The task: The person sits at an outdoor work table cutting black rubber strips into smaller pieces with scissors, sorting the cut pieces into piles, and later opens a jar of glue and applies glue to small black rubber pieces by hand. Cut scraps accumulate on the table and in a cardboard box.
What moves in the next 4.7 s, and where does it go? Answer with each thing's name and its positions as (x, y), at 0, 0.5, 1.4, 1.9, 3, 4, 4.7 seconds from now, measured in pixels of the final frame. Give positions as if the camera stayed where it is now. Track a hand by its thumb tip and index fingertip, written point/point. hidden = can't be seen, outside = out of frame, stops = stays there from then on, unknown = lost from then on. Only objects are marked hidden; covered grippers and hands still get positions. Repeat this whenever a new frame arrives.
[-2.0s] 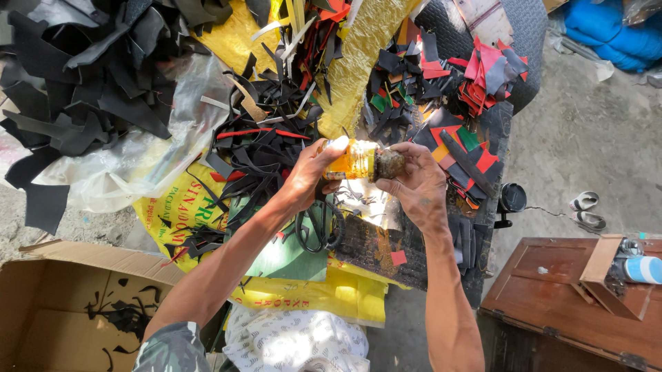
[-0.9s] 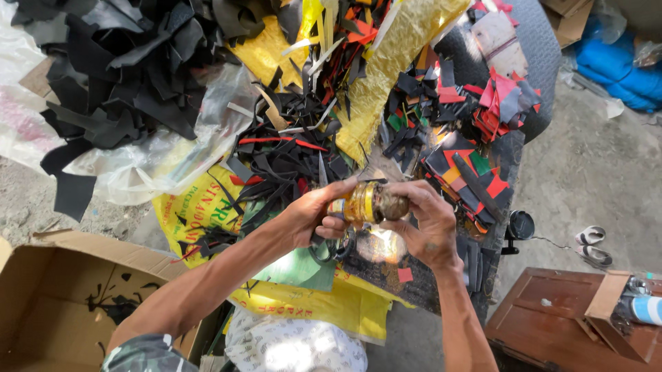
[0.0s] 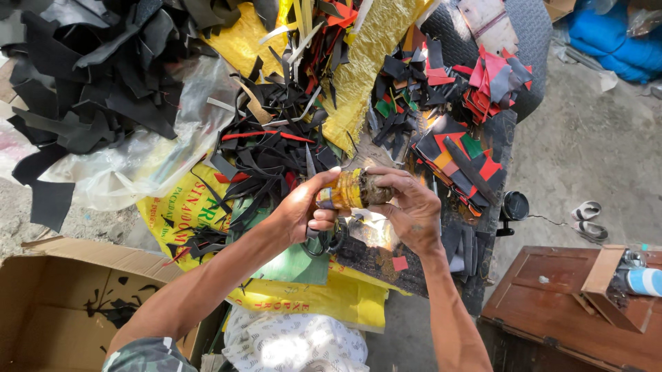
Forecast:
glue jar with yellow label and crusted top: (354, 190) (352, 191) (385, 136) (422, 120) (405, 146) (391, 178) (404, 192)
left hand: (332, 168)/(343, 191) (334, 171)/(344, 194) (360, 127)/(389, 148) (395, 107)/(424, 146) (383, 150)/(400, 166) (391, 210)/(387, 180) (401, 224)/(390, 179)
right hand: (371, 207)/(377, 181) (371, 207)/(374, 189) (427, 167)/(462, 139) (412, 159)/(474, 124) (419, 164)/(450, 132) (398, 183)/(399, 135) (396, 186)/(407, 168)

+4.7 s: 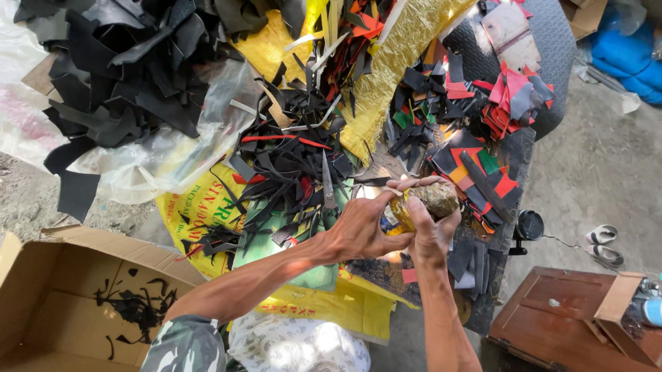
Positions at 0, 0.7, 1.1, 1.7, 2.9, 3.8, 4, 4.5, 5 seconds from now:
glue jar with yellow label and crusted top: (419, 206) (444, 222) stops
large black-handled scissors: (330, 205) (330, 205) (330, 205) (330, 205) (330, 205) (351, 227) (340, 243) (350, 227) (351, 213)
small black rubber piece: hidden (300, 180) (300, 181) (303, 178) (297, 157) (315, 138) (319, 138) (333, 137) (351, 151)
left hand: (413, 238)/(405, 192) (303, 170)/(307, 136) (308, 156)/(313, 135) (307, 150)/(316, 136) (295, 166)/(292, 159) (311, 152)/(314, 124) (315, 149)/(318, 121) (331, 152)/(334, 122) (347, 167)/(352, 137)
right hand: (411, 199)/(423, 182) (432, 220)/(462, 204) (465, 223)/(494, 226) (351, 238)/(350, 236) (433, 258)/(430, 254) (352, 283)/(346, 248) (340, 297)/(336, 259) (334, 258)/(335, 251) (328, 229)/(337, 228)

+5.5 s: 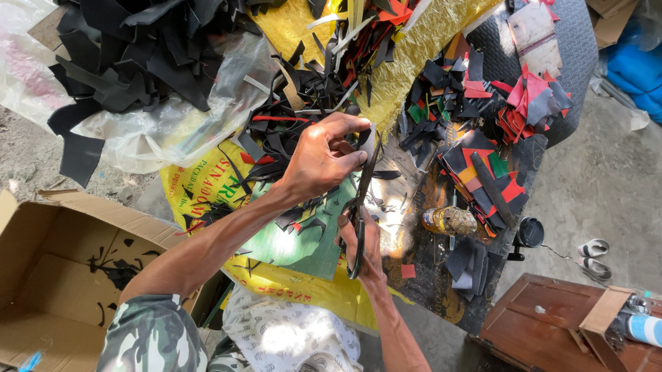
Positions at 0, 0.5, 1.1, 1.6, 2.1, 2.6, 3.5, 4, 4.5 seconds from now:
large black-handled scissors: (360, 205) (360, 205) (360, 205) (360, 206) (352, 215) (332, 205) (325, 200) stops
small black rubber piece: (366, 142) (368, 143) (369, 145) (369, 156) (356, 148) (352, 153) (334, 150) (329, 142) (350, 166)
tapered black rubber strip: (387, 175) (387, 175) (387, 175) (387, 175) (387, 175) (387, 175) (387, 175) (378, 180) (369, 186)
left hand: (361, 157)/(369, 126) (362, 160)/(369, 128) (365, 161)/(372, 131) (362, 170)/(371, 144) (350, 165)/(352, 125) (348, 161)/(344, 133) (332, 153)/(329, 133) (324, 147)/(321, 127) (343, 173)/(345, 155)
right hand: (339, 216)/(343, 219) (345, 219)/(344, 228) (346, 219)/(347, 238) (344, 215)/(345, 233) (342, 220)/(367, 232) (322, 234)/(334, 217) (314, 238)/(326, 224) (380, 193)/(381, 185) (363, 196)/(363, 184)

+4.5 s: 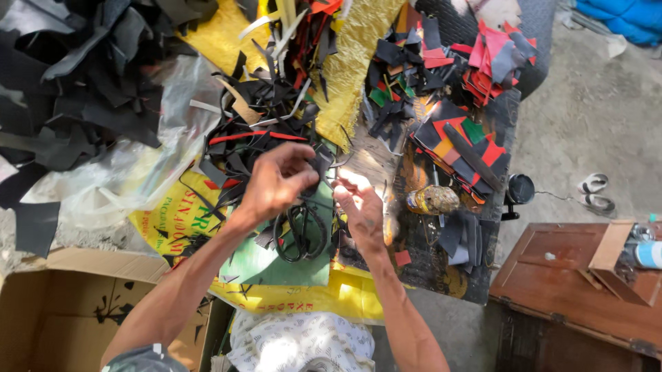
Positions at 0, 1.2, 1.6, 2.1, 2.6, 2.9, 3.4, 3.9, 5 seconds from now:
large black-handled scissors: (298, 214) (298, 214) (298, 214) (294, 205) (310, 216) (357, 241) (336, 226) (333, 212) (330, 209)
small black rubber piece: (320, 166) (314, 217) (328, 217) hidden hidden hidden hidden hidden hidden
small black rubber piece: hidden hidden hidden hidden hidden (327, 155) (308, 126) (296, 132) (334, 141)
tapered black rubber strip: (341, 183) (330, 208) (338, 209) hidden hidden hidden hidden hidden hidden
left hand: (314, 175)/(312, 156) (308, 205)/(292, 196) (284, 178)/(278, 155) (253, 166)/(251, 156) (246, 133)/(245, 126) (315, 150)/(319, 149) (298, 127)/(307, 115) (290, 139)/(290, 118) (330, 148)/(327, 130)
right hand: (340, 192)/(338, 180) (311, 233)/(316, 232) (329, 218)/(327, 226) (310, 243)/(315, 225) (315, 250)/(320, 225) (355, 300)/(339, 266) (324, 255)/(330, 242) (322, 241)/(329, 231) (316, 219)/(327, 219)

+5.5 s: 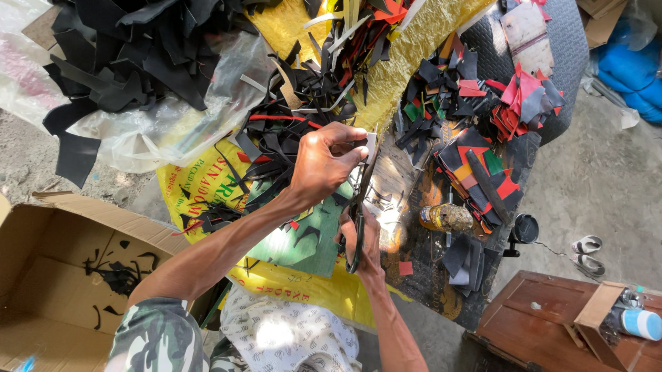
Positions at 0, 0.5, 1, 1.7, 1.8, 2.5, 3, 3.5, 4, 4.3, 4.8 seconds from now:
large black-handled scissors: (358, 204) (358, 204) (358, 203) (357, 207) (358, 209) (353, 209) (355, 207) (356, 207) (356, 208) (356, 208) (340, 211)
small black rubber piece: (369, 146) (370, 146) (371, 146) (342, 139) (343, 138) (358, 151) (365, 152) (367, 154) (369, 155) (370, 156) (352, 148)
left hand: (363, 151)/(365, 135) (364, 151)/(366, 134) (364, 152)/(366, 136) (347, 148)/(351, 132) (345, 148)/(347, 126) (356, 155)/(358, 138) (360, 158)/(362, 141) (362, 158)/(364, 144) (362, 160)/(366, 144) (363, 161)/(367, 145) (352, 157)/(349, 130)
right hand: (343, 217)/(345, 221) (346, 216)/(344, 223) (346, 215)/(344, 227) (341, 215)/(342, 230) (342, 219)/(341, 233) (327, 224)/(332, 225) (333, 221)/(339, 223) (343, 226)/(341, 232) (344, 223)/(341, 235) (344, 222)/(340, 238) (330, 218)/(337, 232)

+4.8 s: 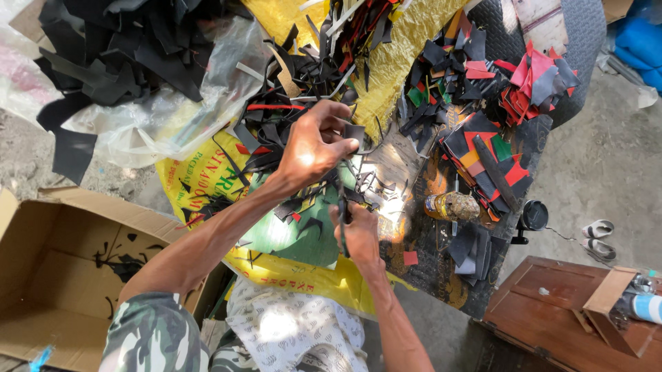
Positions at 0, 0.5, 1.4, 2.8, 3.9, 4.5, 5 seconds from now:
large black-handled scissors: (342, 202) (322, 211) (319, 199) (381, 215) (376, 209) (351, 207) (355, 203)
small black rubber piece: (354, 136) (346, 170) hidden hidden hidden hidden hidden
pile of thin black rubber offcuts: (283, 124) (283, 124) (292, 138) (256, 94) stops
small green rubber piece: hidden hidden hidden hidden (310, 132) (357, 133) (366, 139)
left hand: (353, 146)/(350, 118) (344, 175)/(349, 160) (257, 162)/(258, 155) (321, 200)/(341, 182) (306, 145)/(307, 137) (354, 146)/(358, 127) (361, 153)/(364, 134)
right hand: (332, 208)/(341, 222) (332, 225)/(344, 214) (322, 232)/(333, 215) (378, 242)/(390, 232) (354, 251)/(356, 228) (331, 229)/(333, 225) (330, 219)/(337, 220)

